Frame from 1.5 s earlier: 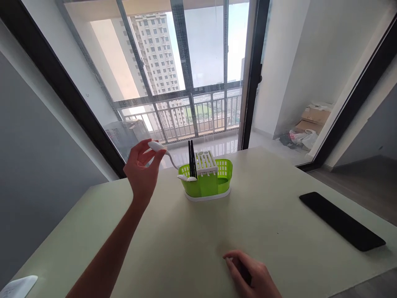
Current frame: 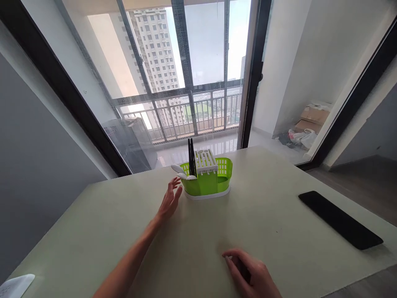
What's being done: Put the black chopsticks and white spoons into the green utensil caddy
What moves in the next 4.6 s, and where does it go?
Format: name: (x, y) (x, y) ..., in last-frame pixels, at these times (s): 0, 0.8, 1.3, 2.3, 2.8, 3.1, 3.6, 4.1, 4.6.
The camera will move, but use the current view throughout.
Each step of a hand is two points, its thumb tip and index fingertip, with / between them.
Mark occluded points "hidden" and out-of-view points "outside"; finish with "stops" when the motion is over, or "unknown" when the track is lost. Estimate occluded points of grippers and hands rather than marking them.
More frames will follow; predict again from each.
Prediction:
green utensil caddy: (207, 180) (207, 179) (224, 169) (231, 166) stops
left hand: (181, 186)/(179, 177) (198, 196)/(189, 180) (214, 187)/(203, 174) (176, 217)/(176, 203) (173, 220)/(176, 207) stops

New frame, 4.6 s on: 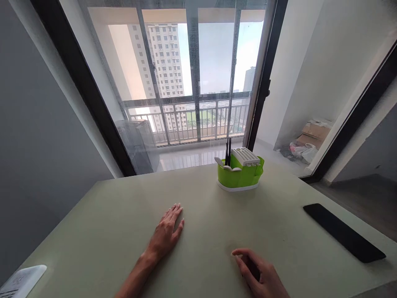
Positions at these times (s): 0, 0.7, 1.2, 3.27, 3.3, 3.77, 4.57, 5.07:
green utensil caddy: (239, 173) (239, 173) (238, 173) (206, 189) stops
bunch of black chopsticks: (228, 154) (228, 154) (228, 154) hidden hidden (180, 150) (112, 255) (107, 264)
right hand: (237, 258)/(233, 258) (255, 192)/(259, 177) (250, 193)/(251, 177) (225, 212)/(225, 187) (225, 212)/(225, 187) (225, 212)/(225, 188) (226, 212)/(224, 191) (227, 212)/(225, 191)

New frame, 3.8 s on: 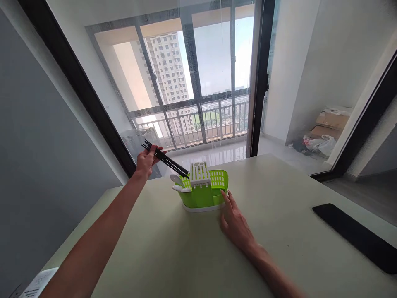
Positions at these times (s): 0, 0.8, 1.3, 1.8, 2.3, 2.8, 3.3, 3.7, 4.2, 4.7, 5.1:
bunch of black chopsticks: (166, 160) (112, 260) (110, 269) stops
bunch of white spoons: (182, 188) (182, 188) (182, 188) (182, 188) (181, 186) (183, 187) (183, 189) (184, 190) (186, 191) (185, 189) (171, 182)
left hand: (156, 143)/(158, 148) (132, 220)/(131, 224) (140, 226)/(128, 227) (170, 170)/(175, 171) (178, 171)/(183, 176) (183, 171)/(186, 184) unknown

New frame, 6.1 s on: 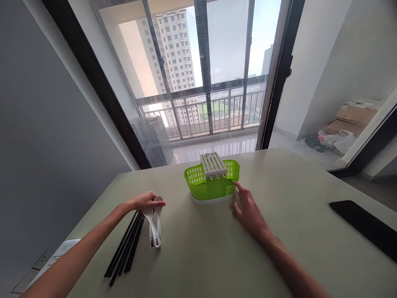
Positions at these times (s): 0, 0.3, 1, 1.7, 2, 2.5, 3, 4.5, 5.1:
green utensil caddy: (212, 183) (212, 183) (212, 183) (212, 178) (184, 173) (157, 177) stops
bunch of white spoons: (154, 223) (158, 225) (162, 219) stops
left hand: (167, 204)/(154, 211) (170, 207)/(159, 211) (173, 190)/(167, 190) (228, 180)/(226, 164) (189, 167)/(190, 161) (157, 171)/(157, 163) (249, 209)/(239, 190) (246, 207)/(243, 192) (234, 199)/(237, 192)
right hand: (236, 204)/(235, 183) (237, 204)/(235, 182) (237, 203)/(235, 182) (237, 201)/(235, 184) (237, 202)/(238, 187) (235, 203)/(234, 191) (236, 200)/(233, 193) (236, 197)/(234, 197) (234, 195)/(232, 194)

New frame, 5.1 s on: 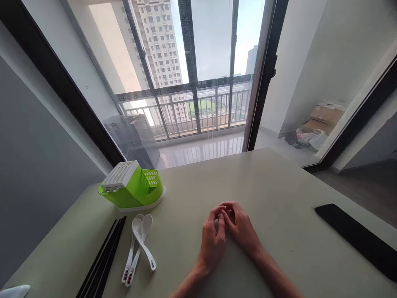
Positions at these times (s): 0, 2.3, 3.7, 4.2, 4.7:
bunch of black chopsticks: (104, 261) hidden hidden hidden (220, 245)
right hand: (223, 210)/(221, 207) (227, 224)/(220, 220) (218, 227)/(212, 225) (216, 219)/(216, 197) (225, 203)/(216, 205)

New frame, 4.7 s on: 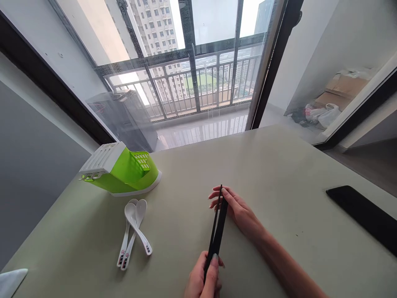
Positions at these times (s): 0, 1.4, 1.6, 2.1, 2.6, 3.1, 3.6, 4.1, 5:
bunch of black chopsticks: (216, 232) (185, 229) (185, 232) (191, 247) stops
bunch of white spoons: (133, 232) (133, 232) (133, 232) (133, 232) (134, 228) (144, 220) (211, 212) (225, 220) (219, 241)
right hand: (224, 189)/(214, 190) (216, 203)/(211, 193) (216, 205)/(210, 196) (217, 204)/(211, 197) (217, 203)/(212, 198) (217, 203)/(212, 198) (220, 196)/(218, 180) (219, 196)/(214, 193) (217, 198)/(212, 196)

